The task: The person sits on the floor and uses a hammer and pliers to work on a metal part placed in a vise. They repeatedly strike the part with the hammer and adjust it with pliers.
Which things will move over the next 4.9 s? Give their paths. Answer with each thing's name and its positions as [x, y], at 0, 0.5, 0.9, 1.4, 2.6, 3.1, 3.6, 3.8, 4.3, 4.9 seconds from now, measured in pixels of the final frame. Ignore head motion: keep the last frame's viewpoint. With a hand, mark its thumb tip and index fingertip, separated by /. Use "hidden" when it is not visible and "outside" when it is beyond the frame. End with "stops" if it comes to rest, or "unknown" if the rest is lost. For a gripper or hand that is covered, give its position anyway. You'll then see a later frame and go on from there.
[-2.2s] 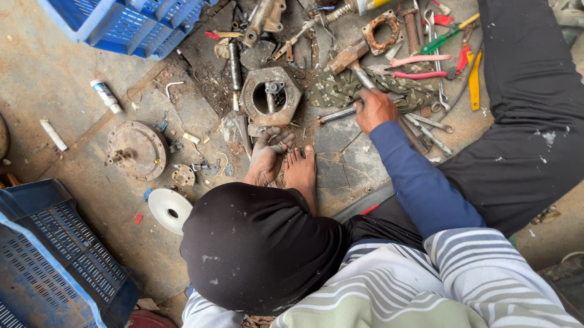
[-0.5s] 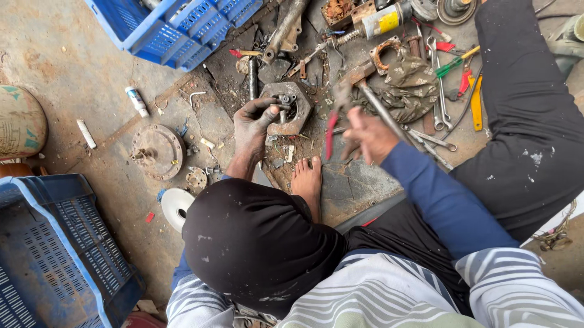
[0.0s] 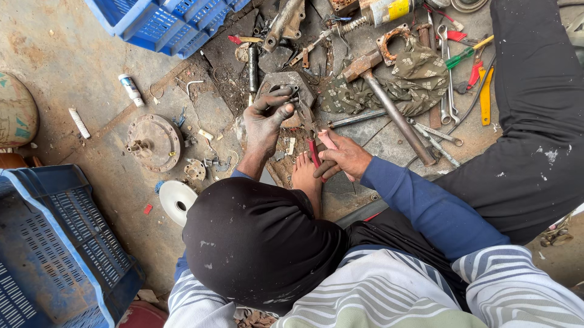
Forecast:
red-handled pliers: [316, 140] [313, 141] [313, 141] [311, 141] [274, 124] [268, 111] stops
left hand: [291, 108]/[287, 101] [297, 111]/[292, 103] [292, 107]/[297, 96] [292, 105]/[297, 97] [275, 145]/[259, 125] [264, 138]/[256, 111] [263, 136]/[256, 111] [263, 135]/[255, 110] [265, 130]/[257, 110] [273, 121]/[257, 112]
right hand: [323, 154]/[315, 133] [319, 153]/[312, 141] [318, 152]/[312, 146] [315, 152]/[309, 150] [307, 149]/[311, 126] [385, 108]/[398, 95] [390, 105]/[403, 95] [391, 107]/[403, 98] [391, 116]/[405, 105] [370, 125]/[378, 119]

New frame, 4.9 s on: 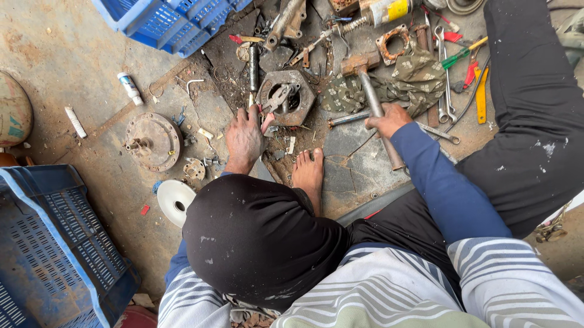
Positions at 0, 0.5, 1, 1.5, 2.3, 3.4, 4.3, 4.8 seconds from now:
metal-handled hammer: [375, 104] [340, 99] [318, 110] [315, 108] [361, 112] [360, 106] stops
red-handled pliers: [269, 109] [269, 107] [269, 111] [275, 117] [261, 132] [361, 148] [330, 145] [272, 160]
left hand: [271, 118]/[254, 109] [271, 117]/[253, 107] [271, 116]/[254, 106] [269, 122]/[262, 113] [293, 152]/[286, 140] [287, 116]/[279, 101] [293, 117]/[279, 109] [276, 148]/[272, 138]
right hand: [367, 124]/[375, 118] [345, 137]/[357, 106] [339, 139]/[327, 110] [336, 137]/[326, 110] [359, 131]/[371, 122] [349, 151]/[353, 144] [315, 155]/[327, 147] [297, 138]/[302, 114]

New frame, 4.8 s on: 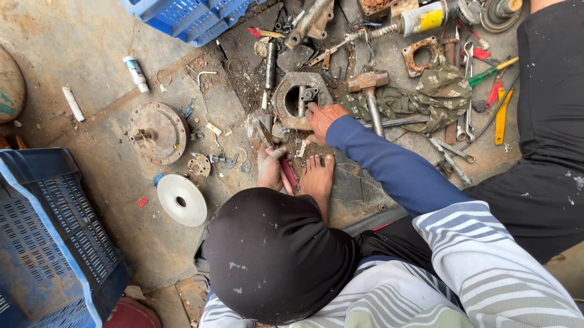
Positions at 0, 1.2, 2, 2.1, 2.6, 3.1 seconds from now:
red-handled pliers: [278, 159] [281, 123] [285, 119] [288, 117] [299, 114] [299, 112]
left hand: [284, 147]/[281, 137] [287, 117]/[287, 106] [294, 115]/[295, 104] [298, 112]/[300, 104] [306, 104]/[306, 108] [307, 103]/[308, 108]
right hand: [308, 140]/[314, 115] [314, 116]/[316, 111] [320, 119]/[319, 113] [319, 118]/[319, 113] [317, 117]/[316, 111] [309, 112]/[315, 111]

